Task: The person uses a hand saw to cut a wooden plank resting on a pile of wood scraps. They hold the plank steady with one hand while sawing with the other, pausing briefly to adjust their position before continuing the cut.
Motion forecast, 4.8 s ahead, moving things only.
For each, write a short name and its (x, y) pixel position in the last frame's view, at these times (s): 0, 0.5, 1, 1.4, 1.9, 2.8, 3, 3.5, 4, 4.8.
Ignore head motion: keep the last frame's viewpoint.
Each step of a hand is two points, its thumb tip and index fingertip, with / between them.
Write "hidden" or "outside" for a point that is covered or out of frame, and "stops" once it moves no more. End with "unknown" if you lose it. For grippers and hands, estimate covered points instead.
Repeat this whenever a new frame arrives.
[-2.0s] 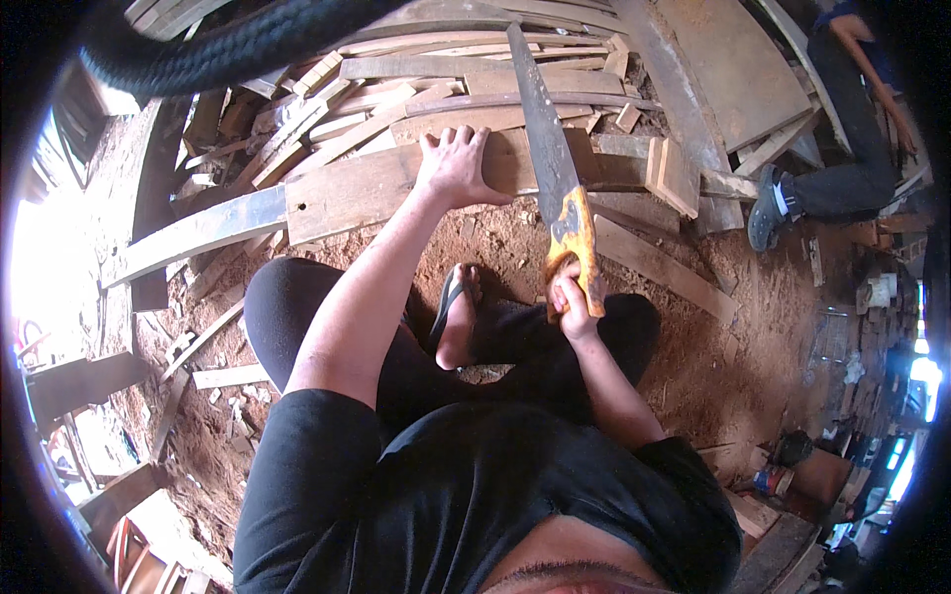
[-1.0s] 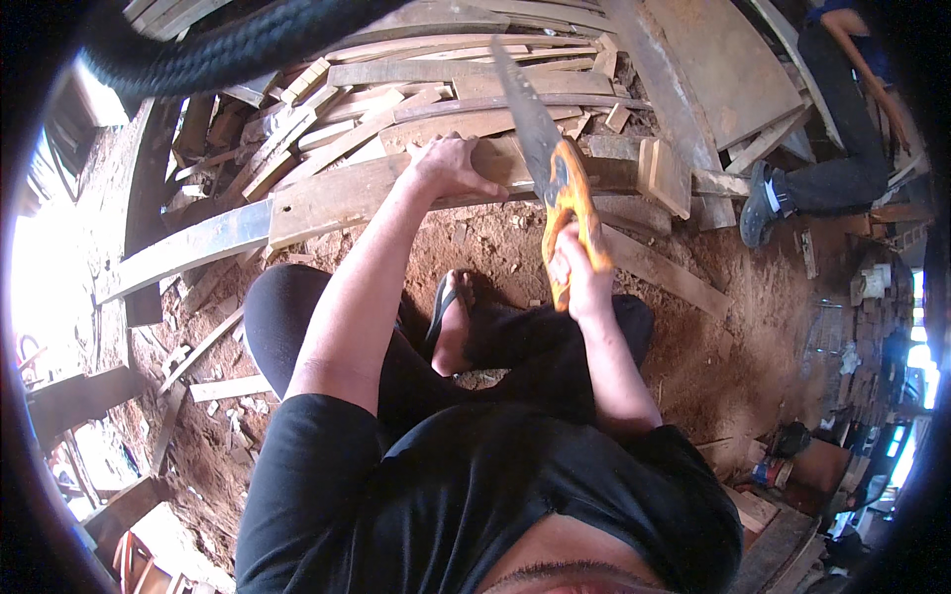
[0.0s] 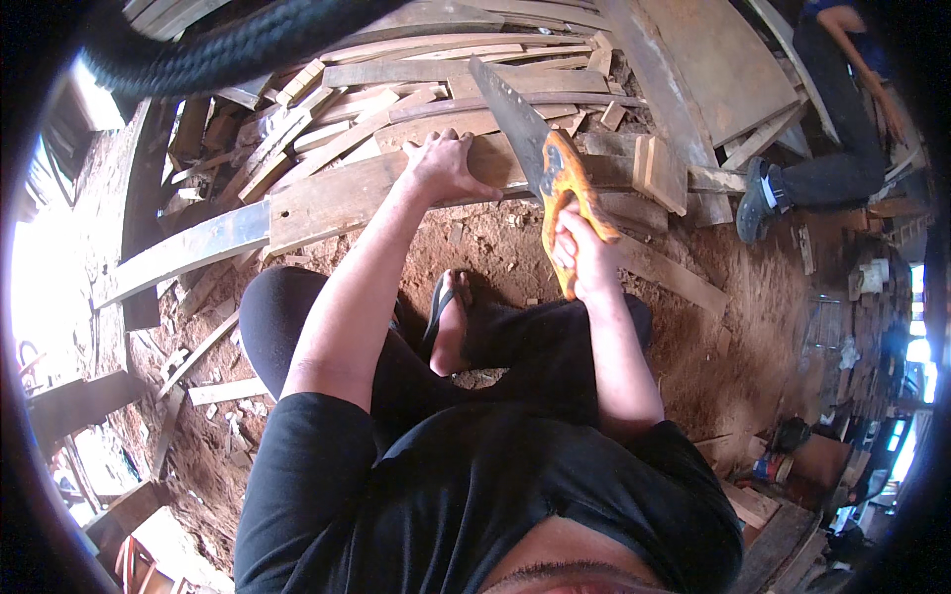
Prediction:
hand saw with yellow handle: (541, 154) (550, 169) (550, 172) (543, 161) (537, 150) (544, 174) (534, 147) (547, 186) (543, 179) (543, 173)
right hand: (565, 215)/(571, 221) (576, 231)/(583, 235) (573, 250)/(579, 253) (556, 239)/(559, 247) (546, 237)/(548, 242) (550, 274)/(551, 279) (549, 237)/(551, 243) (560, 291)/(560, 294) (559, 287)/(558, 289) (558, 270)/(561, 275)

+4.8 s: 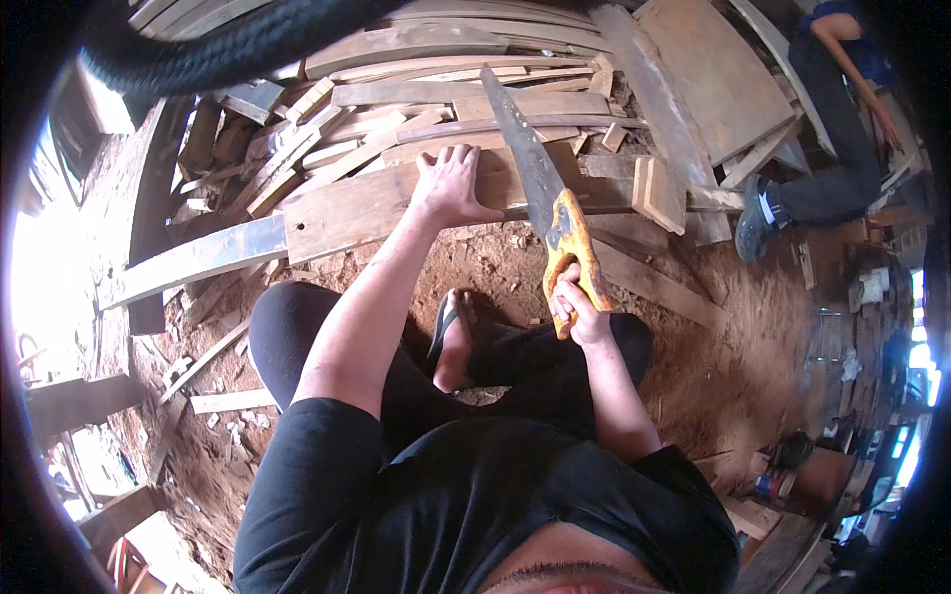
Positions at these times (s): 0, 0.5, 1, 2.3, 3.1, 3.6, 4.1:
wide wooden plank with a hole: (415, 195) (432, 182) (491, 199) (491, 199) (491, 199) (491, 199) (426, 185)
left hand: (497, 220)/(471, 148) (478, 208)/(447, 141) (365, 393)/(362, 330) unknown
right hand: (559, 284)/(562, 289) (544, 270)/(548, 277) (537, 266)/(542, 274) (534, 265)/(535, 273) (533, 267)/(535, 273) (534, 270)/(537, 273) (543, 279)/(546, 285)

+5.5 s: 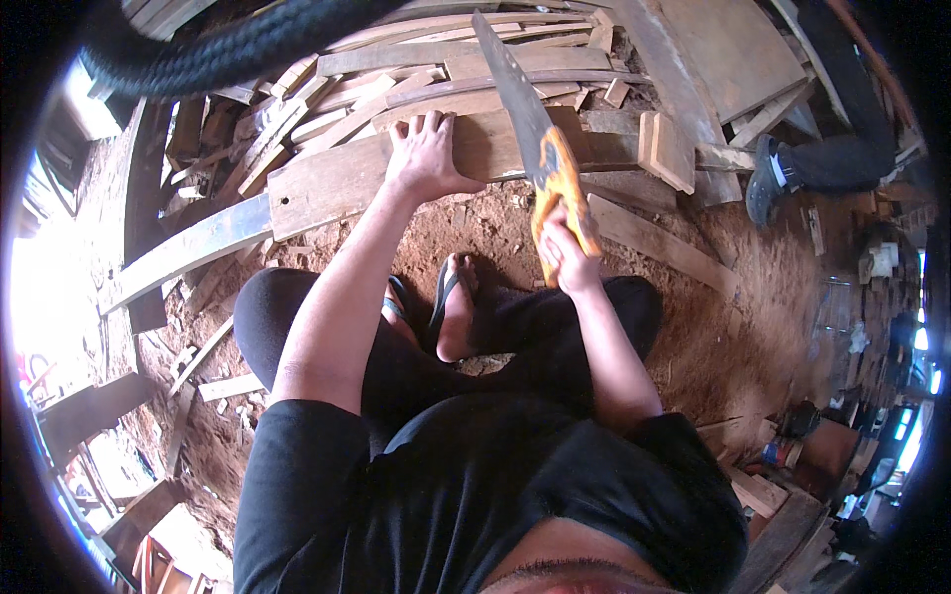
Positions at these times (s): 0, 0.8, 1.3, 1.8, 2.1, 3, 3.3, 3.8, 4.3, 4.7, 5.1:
left hand: (477, 190)/(444, 114) (492, 189)/(446, 110) stops
right hand: (543, 225)/(547, 231) (553, 234)/(553, 243) (554, 251)/(554, 257) (574, 210)/(576, 215) (567, 189)/(570, 202) (582, 176)/(585, 197) (566, 199)/(573, 211) (569, 206)/(575, 218) (560, 188)/(563, 200) (558, 178)/(562, 189) (571, 248)/(577, 258)

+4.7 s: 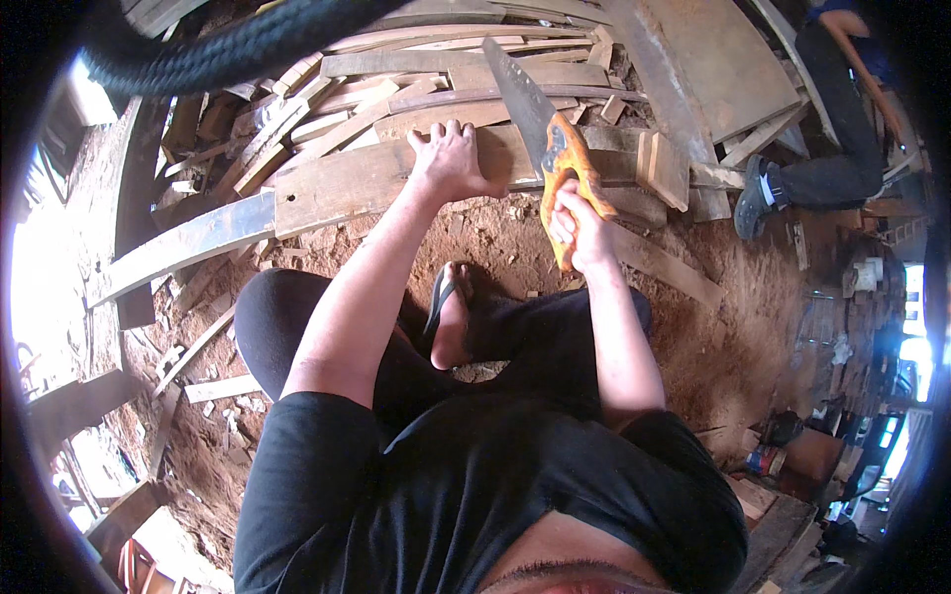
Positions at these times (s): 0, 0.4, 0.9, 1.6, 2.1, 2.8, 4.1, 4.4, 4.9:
hand saw with yellow handle: (542, 134) (556, 167) (552, 168) (552, 161) (543, 131) (548, 150) (617, 132) (590, 168) (592, 165)
left hand: (501, 196)/(460, 132) (498, 197)/(461, 127) (497, 198)/(463, 122) (497, 193)/(460, 119) (494, 192)/(458, 117) (494, 193)/(457, 116) (466, 210)/(450, 130) (433, 219)/(409, 133) (439, 198)/(432, 144)
right hand: (562, 192)/(566, 204) (574, 261)/(579, 270) (556, 269)/(560, 278) (559, 262)/(565, 272) (547, 204)/(552, 216) (552, 233)/(555, 242) (569, 231)/(577, 230) (586, 255)/(582, 244) (595, 254)/(598, 235)

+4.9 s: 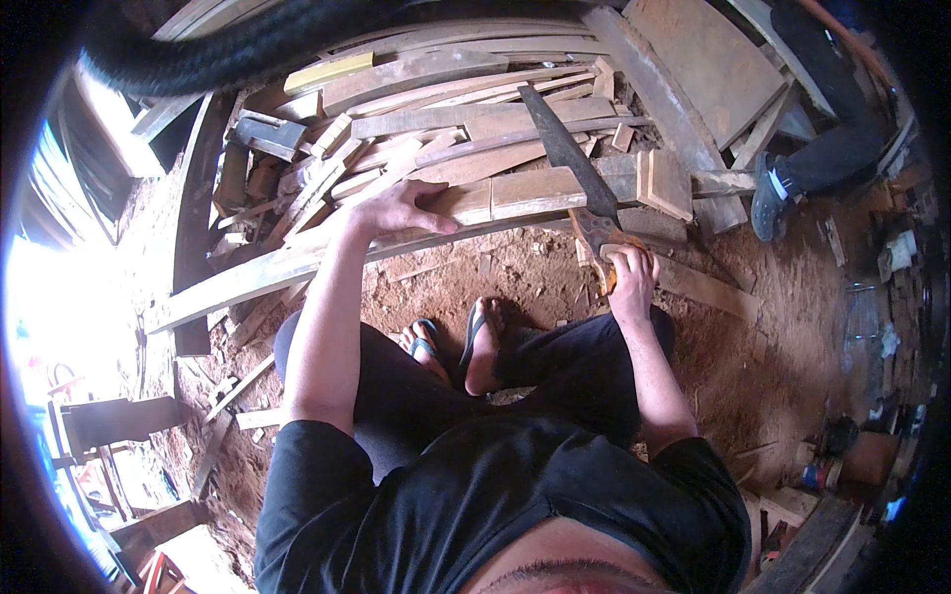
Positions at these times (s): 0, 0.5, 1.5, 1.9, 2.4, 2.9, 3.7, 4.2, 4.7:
hand saw with yellow handle: (590, 190) (585, 185) (580, 181) (580, 181) (580, 181) (580, 181) (587, 187) (598, 193) (548, 200)
wide wooden plank with a hole: (425, 214) (426, 217) (425, 226) (425, 225) (429, 222) (432, 222) (433, 220) (450, 221) (449, 223)
left hand: (451, 235)/(447, 191) (457, 242)/(448, 195) (470, 257)/(458, 183) (476, 258)/(461, 179) (475, 258)/(459, 178) (472, 257)/(458, 178) (475, 254)/(460, 178) (503, 247)/(483, 177) (507, 247)/(484, 174)
right hand: (611, 276)/(610, 256) (621, 307)/(630, 253) (532, 241)/(533, 197) (492, 217)/(512, 172) (691, 464)/(664, 403) (699, 581)/(710, 510) (612, 269)/(613, 261) (616, 278)/(618, 280) (569, 296)/(575, 297)

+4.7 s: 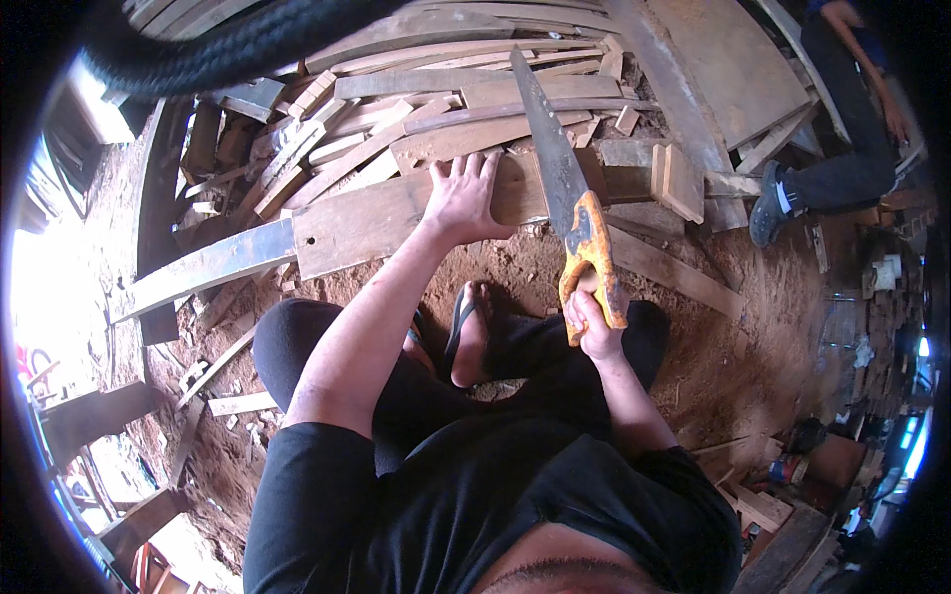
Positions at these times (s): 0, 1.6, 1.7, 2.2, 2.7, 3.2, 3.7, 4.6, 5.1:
hand saw with yellow handle: (568, 193) (550, 168) (549, 167) (548, 162) (547, 164) (546, 162) (547, 164) (564, 205) (564, 206)
left hand: (508, 234)/(489, 151) (512, 239)/(492, 153) (497, 235)/(458, 160) (287, 364)/(247, 334) (300, 349)/(334, 362) (392, 309)/(370, 251) (471, 251)/(462, 162) (485, 245)/(468, 156) (493, 242)/(473, 157)
right hand: (576, 296)/(583, 298) (545, 251)/(549, 262) (541, 251)/(546, 261) (534, 242)/(539, 252) (533, 239)/(537, 251) (532, 240)/(537, 254) (535, 248)/(540, 257) (563, 303)/(567, 306) (561, 300)/(565, 303)

